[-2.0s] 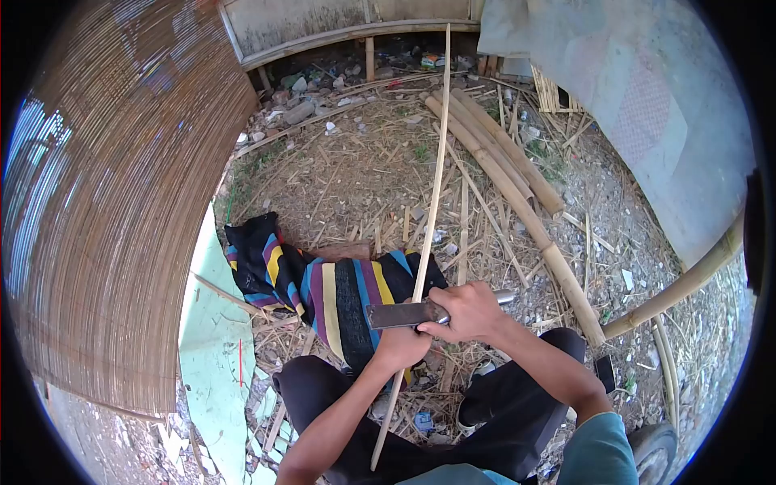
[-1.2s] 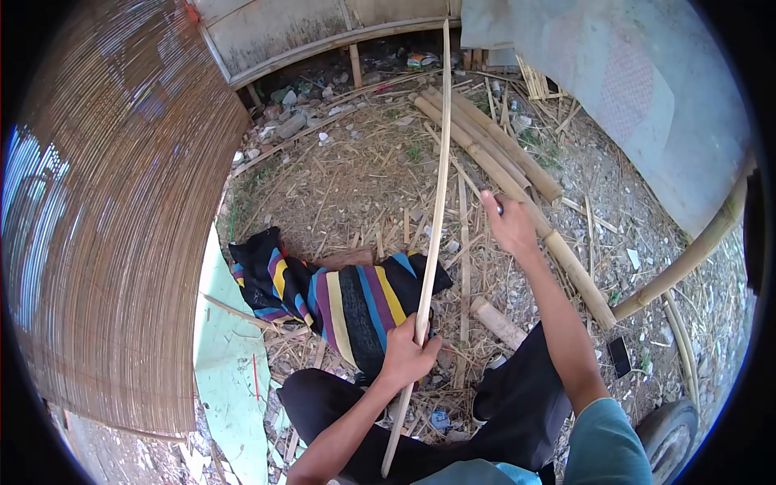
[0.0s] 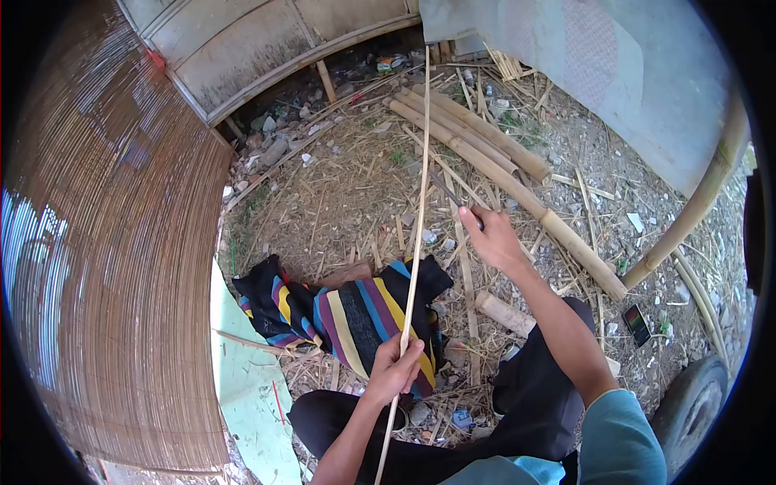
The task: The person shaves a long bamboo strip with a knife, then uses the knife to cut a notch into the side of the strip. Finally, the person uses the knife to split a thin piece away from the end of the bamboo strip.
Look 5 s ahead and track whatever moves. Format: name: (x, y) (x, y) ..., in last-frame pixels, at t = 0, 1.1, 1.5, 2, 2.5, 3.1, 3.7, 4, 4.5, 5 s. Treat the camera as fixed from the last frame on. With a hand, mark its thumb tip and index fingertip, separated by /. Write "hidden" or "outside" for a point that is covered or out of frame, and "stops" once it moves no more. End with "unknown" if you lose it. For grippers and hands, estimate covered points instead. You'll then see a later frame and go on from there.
long flat bamboo strip: (417, 249) (399, 264) (394, 269) (420, 276) (422, 262) (383, 262) (399, 248) (402, 241) (411, 237) (416, 239)
knife with steel handle: (470, 215) (463, 255) (440, 281) (443, 270) (449, 260) (437, 272) (433, 273) (439, 261) (438, 284) (452, 234)
left hand: (420, 336)/(418, 348) (414, 327)/(399, 319) (408, 325)/(391, 313) (429, 326)/(410, 301) (432, 334)/(441, 331) (399, 320)/(397, 322) (404, 329)/(392, 304) (403, 332)/(393, 306) (408, 330)/(398, 302) (412, 336)/(403, 305)
right hand: (462, 207)/(472, 222) (442, 249)/(453, 252) (422, 290)/(431, 275) (420, 277)/(430, 276) (424, 265)/(432, 261) (419, 275)/(431, 265) (430, 277)/(430, 266) (440, 266)/(439, 254) (438, 272)/(435, 265) (450, 231)/(447, 227)

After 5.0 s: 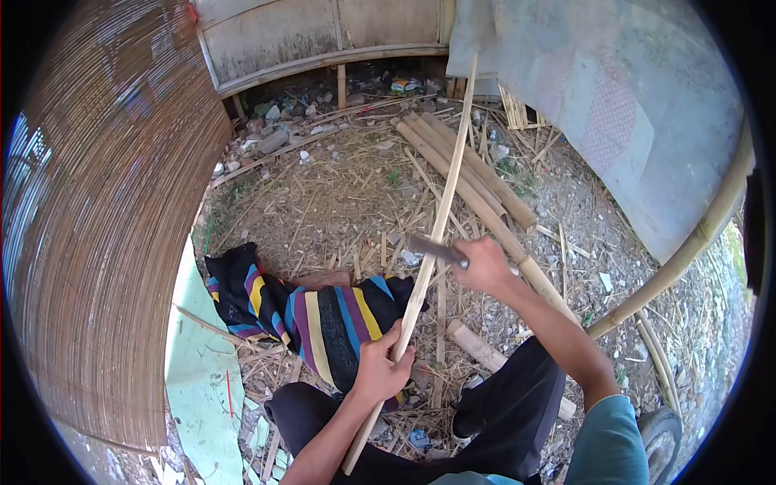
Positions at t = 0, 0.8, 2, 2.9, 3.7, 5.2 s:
long flat bamboo strip: (430, 255) (439, 236) (410, 262) (417, 251) (408, 253) (424, 260)
knife with steel handle: (458, 257) (445, 284) (453, 263) (433, 297) (423, 303) (452, 256)
left hand: (409, 345)/(406, 314) (413, 345)/(406, 313) (404, 327)/(413, 323) (402, 326)/(400, 325) (397, 322)/(397, 321) (408, 346)/(403, 348)
right hand: (457, 254)/(455, 250) (455, 266)/(457, 264) (443, 260)/(452, 263) (435, 303)/(432, 285) (425, 308)/(427, 298) (455, 262)/(455, 257)

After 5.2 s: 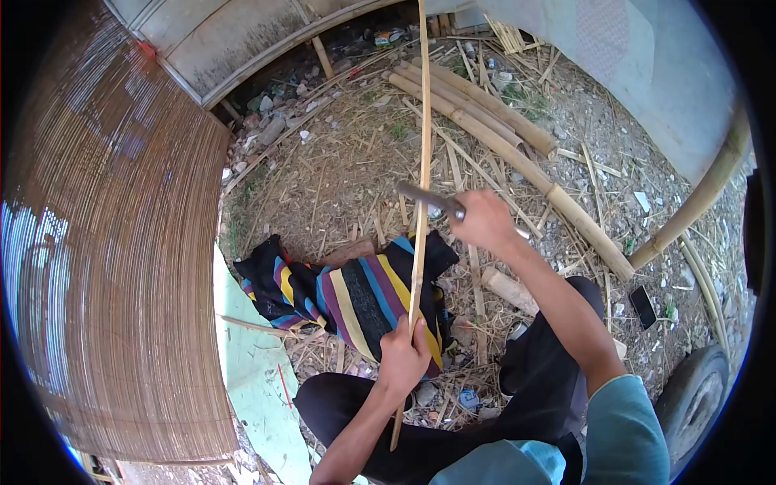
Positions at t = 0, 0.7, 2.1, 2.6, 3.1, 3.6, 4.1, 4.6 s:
long flat bamboo strip: (422, 221) (427, 209) (487, 195) (471, 181) (436, 165) (381, 193) (385, 202) (391, 201)
knife with steel handle: (455, 209) (451, 259) (512, 190) (525, 191) (490, 213) (440, 262) (430, 286) (430, 281)
left hand: (421, 318)/(417, 321) (422, 320)/(418, 326) (461, 332)/(462, 331) (460, 323)/(459, 328) (447, 302)/(444, 303) (412, 290)/(417, 300) (411, 301)/(412, 294) (408, 294)/(411, 275)
right hand: (459, 215)/(459, 209) (464, 258)/(460, 250) (495, 180)/(479, 181) (497, 184)/(493, 193) (457, 222)/(456, 221) (414, 268)/(418, 271) (411, 305)/(435, 281) (410, 301)/(444, 271)

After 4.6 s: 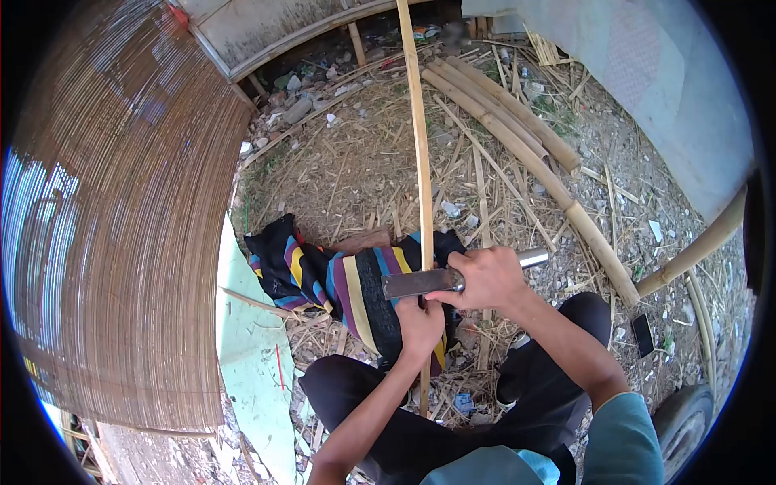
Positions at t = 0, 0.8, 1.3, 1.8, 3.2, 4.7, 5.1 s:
long flat bamboo strip: (424, 194) (449, 180) (436, 175) (415, 175) (439, 173) (446, 200) (444, 158)
knife with steel handle: (455, 279) (478, 286) (459, 309) (452, 318) (506, 205) (483, 96) (572, 7)
left hand: (429, 289)/(434, 270) (451, 295)/(455, 302) (443, 318)/(445, 296) (440, 312)/(438, 304) (439, 294)/(443, 320) (440, 304)/(436, 310) (432, 304)/(431, 312)
right hand: (432, 296)/(469, 270) (451, 307)/(485, 274) (435, 334)/(471, 292) (428, 340)/(469, 300) (468, 232)/(523, 199) (425, 101)/(496, 97) outside/(587, 25)

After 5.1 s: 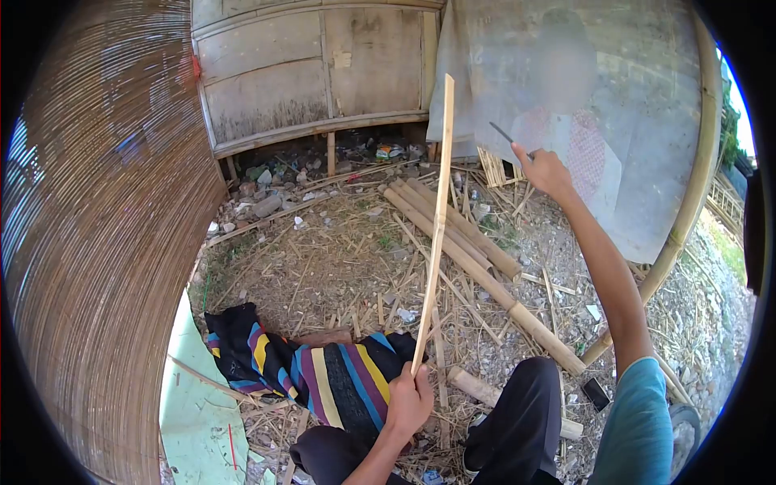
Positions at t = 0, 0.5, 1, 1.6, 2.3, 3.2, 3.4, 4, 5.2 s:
long flat bamboo strip: (434, 261) (403, 269) (402, 265) (388, 267) (408, 260) (404, 273) (420, 267) (419, 275) (384, 235)
knife with steel handle: (526, 153) (450, 321) (435, 300) (422, 218) (440, 260) (435, 254) (470, 159) (481, 185) (480, 323)
left hand: (425, 364)/(421, 372) (411, 352)/(416, 374) (414, 350)/(418, 369) (402, 355)/(406, 378) (418, 362)/(420, 368) (414, 368)/(415, 384) (421, 374)/(422, 389) (410, 373)/(405, 381) (388, 322)/(404, 328)
right hand: (514, 142)/(534, 164) (429, 338)/(459, 315) (419, 324)/(451, 289) (388, 250)/(430, 229) (414, 282)/(458, 255) (407, 272)/(452, 252) (438, 159)/(484, 162) (451, 186)/(490, 190) (472, 299)/(465, 318)

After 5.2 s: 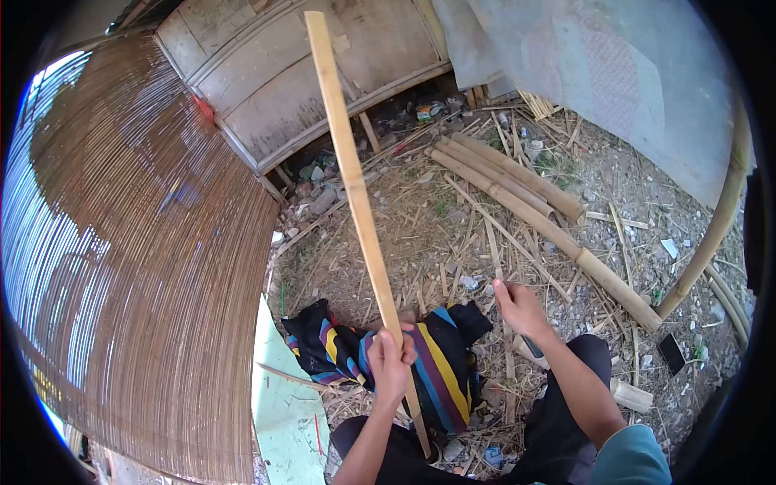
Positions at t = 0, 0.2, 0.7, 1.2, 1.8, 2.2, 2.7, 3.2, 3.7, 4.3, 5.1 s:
long flat bamboo strip: (367, 236) (278, 228) (282, 278) (236, 255) (361, 350) (413, 400) (437, 438) (439, 417) (431, 379) (447, 384) (459, 396)
knife with steel handle: (510, 303) (496, 291) (490, 298) (492, 298) (508, 317) (489, 331) (479, 379) (454, 403) (462, 370) (482, 324) (491, 302)
left hand: (381, 326)/(408, 327) (318, 275)/(340, 274) (347, 279)/(345, 287) (274, 245)/(273, 254) (382, 344)/(364, 336) (424, 392)/(412, 393) (439, 434)/(442, 445) (432, 421)/(443, 437) (425, 379)/(439, 388) (448, 392)/(453, 405) (460, 407)/(462, 416)
right hand: (495, 278)/(497, 297) (488, 283)/(495, 294) (480, 289)/(490, 300) (480, 292)/(491, 298) (487, 278)/(492, 292) (475, 318)/(477, 315) (469, 382)/(469, 370) (454, 413)/(456, 394) (447, 381)/(465, 369) (465, 330)/(490, 323) (471, 313)/(492, 318)

